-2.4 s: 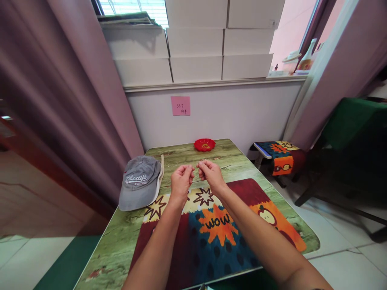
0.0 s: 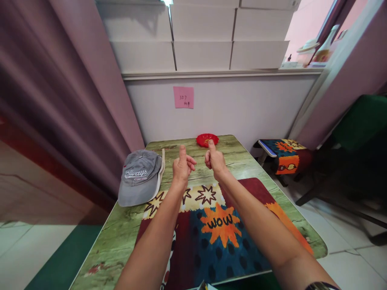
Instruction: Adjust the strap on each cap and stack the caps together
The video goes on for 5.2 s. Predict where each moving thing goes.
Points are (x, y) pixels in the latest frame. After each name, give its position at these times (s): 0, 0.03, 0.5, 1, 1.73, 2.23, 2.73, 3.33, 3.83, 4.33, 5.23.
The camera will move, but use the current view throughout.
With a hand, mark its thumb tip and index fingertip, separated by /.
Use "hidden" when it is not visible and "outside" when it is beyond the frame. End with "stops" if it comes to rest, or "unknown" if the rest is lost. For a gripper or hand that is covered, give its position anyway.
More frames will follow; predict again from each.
gray baseball cap: (140, 176) (140, 176) (140, 176) (142, 170) (144, 161) (200, 158) (198, 155) (190, 156) (203, 159) (194, 162) (189, 168)
left hand: (183, 147)/(196, 164) (185, 149)/(196, 165) (198, 184)/(199, 192) (153, 158)/(141, 154) (132, 152)/(130, 154) (187, 154)/(186, 156) (184, 152)/(203, 161) (187, 160)/(175, 154) (197, 164)/(194, 165) (189, 161)/(190, 161) (189, 182)/(187, 180)

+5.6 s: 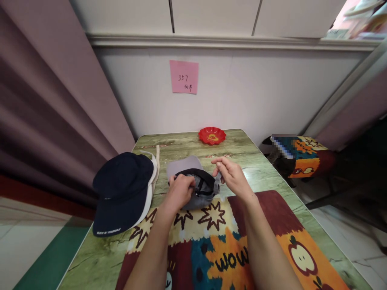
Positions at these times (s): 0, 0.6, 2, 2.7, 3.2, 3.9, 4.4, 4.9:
left hand: (191, 189)/(194, 188) (192, 171)/(191, 172) (191, 172)/(190, 165) (194, 174)/(191, 167) (197, 176)/(196, 168) (197, 176)/(197, 169) (197, 176)/(197, 169) (195, 173)/(198, 166)
right hand: (217, 163)/(212, 163) (210, 169)/(211, 166) (200, 184)/(211, 186) (219, 159)/(217, 158) (205, 166)/(203, 169) (200, 168)/(201, 175) (198, 169)/(200, 176) (202, 168)/(202, 171)

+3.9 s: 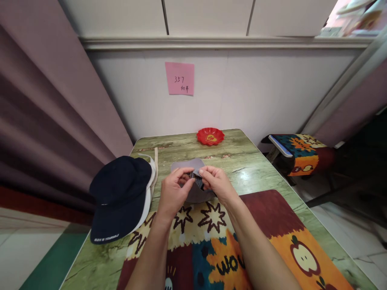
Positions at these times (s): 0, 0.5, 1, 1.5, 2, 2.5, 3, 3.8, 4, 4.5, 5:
left hand: (195, 179)/(195, 171) (195, 179)/(196, 171) (193, 175)/(196, 168) (197, 178)/(197, 169) (199, 180)/(196, 175) (198, 181)/(193, 177) (199, 181)/(192, 181) (187, 175)/(187, 180) (190, 177)/(188, 178) (188, 175)/(185, 178) (194, 177)/(188, 178)
right hand: (198, 170)/(200, 177) (196, 171)/(199, 178) (200, 170)/(200, 173) (198, 172)/(200, 176) (200, 175)/(200, 180) (198, 174)/(198, 175) (198, 175)/(196, 172) (192, 184)/(195, 178) (191, 185)/(193, 177) (206, 194)/(205, 182) (201, 178)/(200, 173)

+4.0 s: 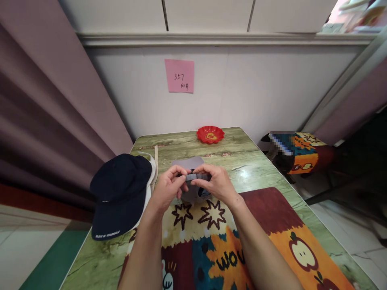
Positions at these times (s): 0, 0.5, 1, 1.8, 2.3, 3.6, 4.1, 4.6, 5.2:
left hand: (190, 174)/(188, 175) (188, 172)/(185, 176) (194, 174)/(188, 175) (193, 172)/(192, 173) (198, 179)/(195, 175) (201, 180)/(197, 179) (198, 176)/(195, 180) (197, 174)/(193, 180) (189, 172)/(186, 169)
right hand: (191, 182)/(192, 174) (206, 191)/(205, 180) (201, 175)/(200, 170) (200, 174)/(199, 173) (201, 168)/(200, 173) (199, 178)/(204, 177) (198, 184)/(195, 174) (195, 181)/(195, 173) (197, 180)/(196, 173)

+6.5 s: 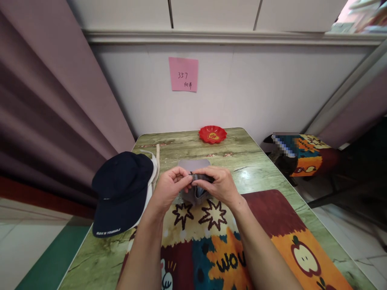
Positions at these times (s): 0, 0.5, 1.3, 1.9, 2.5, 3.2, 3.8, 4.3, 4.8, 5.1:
gray baseball cap: (195, 180) (195, 180) (193, 181) (193, 185) (190, 187) (215, 218) (273, 134) (267, 169) (269, 168) (272, 169)
left hand: (195, 177)/(188, 180) (192, 179)/(185, 182) (187, 181)/(184, 180) (172, 176)/(177, 170) unknown
right hand: (193, 183)/(192, 175) (192, 182)/(192, 176) (200, 184)/(203, 188) (223, 179)/(210, 165) (211, 170)/(207, 173) (227, 220)/(221, 212) (279, 139)/(278, 135) (271, 183)/(273, 178) (277, 185)/(279, 187) (279, 184)/(280, 186)

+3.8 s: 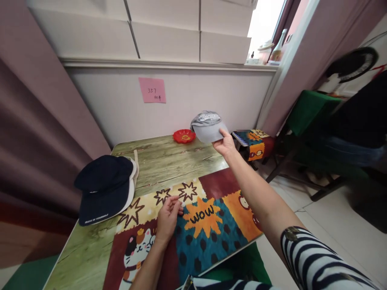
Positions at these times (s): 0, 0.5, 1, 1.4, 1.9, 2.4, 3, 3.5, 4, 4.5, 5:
gray baseball cap: (209, 126) (217, 152) (217, 150) (218, 150) (214, 153) stops
navy baseball cap: (104, 188) (104, 188) (104, 188) (104, 188) (104, 188) (106, 187) (91, 167) (134, 161) (155, 144) (171, 176) (173, 177)
left hand: (182, 201)/(180, 199) (182, 201)/(181, 199) (181, 201)/(181, 199) (182, 200)/(181, 198) (163, 197)/(162, 194) (100, 169)/(96, 167) (72, 147)/(68, 147) (115, 136)/(113, 137) (140, 153)/(138, 153) (148, 173)/(150, 172) (161, 170)/(161, 169)
right hand: (217, 130)/(217, 128) (226, 164)/(227, 160) (228, 164)/(230, 165) (228, 162)/(231, 164) (230, 175)/(233, 177) (211, 173)/(212, 175) (202, 170)/(201, 172) (177, 155)/(175, 157) (169, 134)/(169, 129) (179, 161)/(180, 163) (180, 168)/(183, 172)

